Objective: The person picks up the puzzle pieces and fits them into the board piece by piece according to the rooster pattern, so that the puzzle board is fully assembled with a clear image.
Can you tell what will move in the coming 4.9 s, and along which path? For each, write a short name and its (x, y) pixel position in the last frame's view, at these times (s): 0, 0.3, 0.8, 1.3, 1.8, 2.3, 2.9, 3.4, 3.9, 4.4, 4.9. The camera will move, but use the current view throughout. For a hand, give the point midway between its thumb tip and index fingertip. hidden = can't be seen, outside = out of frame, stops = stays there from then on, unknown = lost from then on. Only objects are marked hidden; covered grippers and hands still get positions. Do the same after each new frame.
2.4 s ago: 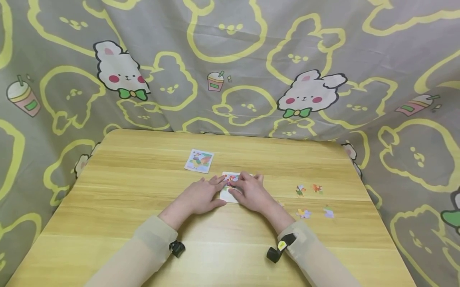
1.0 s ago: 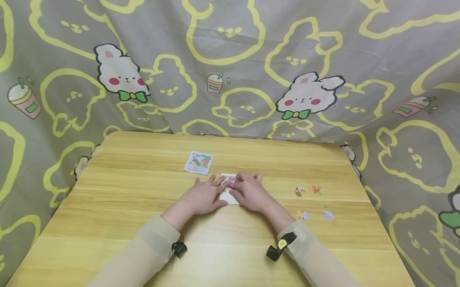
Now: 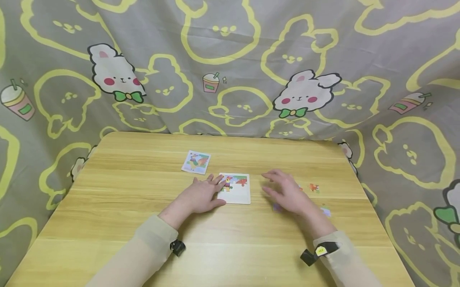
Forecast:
green and white puzzle piece: (296, 189) (296, 189) (296, 189) (297, 188) (299, 187) (296, 188) (284, 183) (269, 179) (253, 181) (237, 186) (232, 186)
right hand: (263, 183) (274, 182) (292, 187) (299, 189) (299, 189) (297, 189) (285, 183) (268, 179) (252, 180) (237, 186) (234, 186)

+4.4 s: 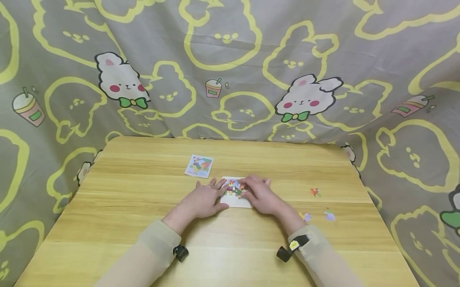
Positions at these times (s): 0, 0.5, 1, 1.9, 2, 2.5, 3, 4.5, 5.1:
right hand: (239, 189) (237, 190) (236, 190) (235, 190) (235, 190) (236, 190) (251, 194) (318, 195) (319, 196)

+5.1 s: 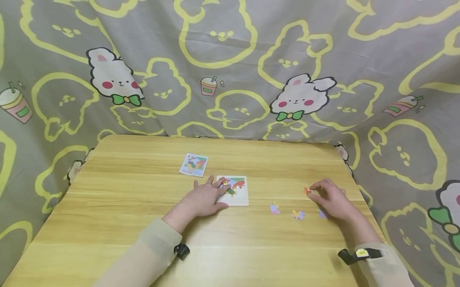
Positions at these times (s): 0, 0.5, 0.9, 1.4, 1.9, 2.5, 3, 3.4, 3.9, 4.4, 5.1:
orange puzzle piece: (308, 191) (308, 192) (305, 190) (292, 185) (273, 185) (251, 187) (241, 189) stops
right hand: (312, 194) (311, 193) (310, 191) (296, 186) (275, 187) (253, 189) (243, 190) stops

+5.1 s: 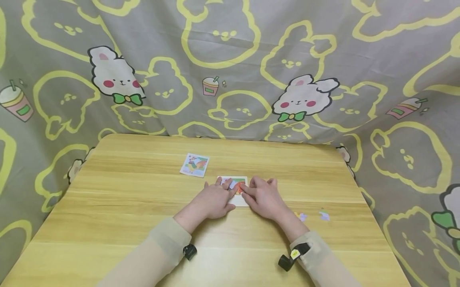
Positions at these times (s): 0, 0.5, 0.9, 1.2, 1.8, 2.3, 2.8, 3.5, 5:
lavender corner puzzle piece: (276, 211) (276, 211) (276, 211) (276, 211) (276, 211) (276, 211) (276, 211) (275, 211) (246, 198)
right hand: (241, 191) (240, 191) (244, 191) (244, 192) (244, 193) (253, 188) (275, 197) (278, 214) (247, 200)

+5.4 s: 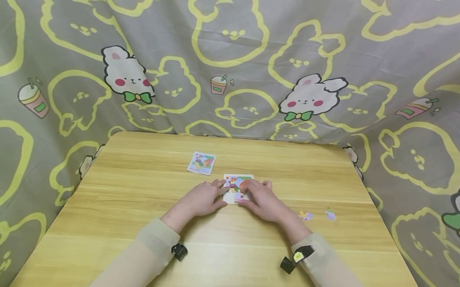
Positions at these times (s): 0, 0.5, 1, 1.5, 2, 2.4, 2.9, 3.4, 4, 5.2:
lavender corner puzzle piece: (239, 195) (232, 195) stops
right hand: (240, 199) (232, 199) (231, 199) (230, 196) (230, 195) (235, 196) (257, 199) (285, 202) (311, 209) (304, 212)

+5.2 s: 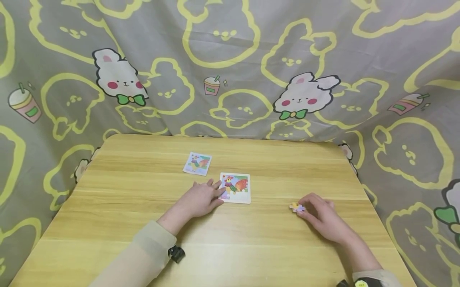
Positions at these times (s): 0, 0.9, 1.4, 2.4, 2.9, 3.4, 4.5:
yellow and lavender puzzle piece: (297, 208) (262, 197) (243, 196) (233, 196) stops
right hand: (300, 210) (264, 200) (246, 198) (235, 198) (236, 198) stops

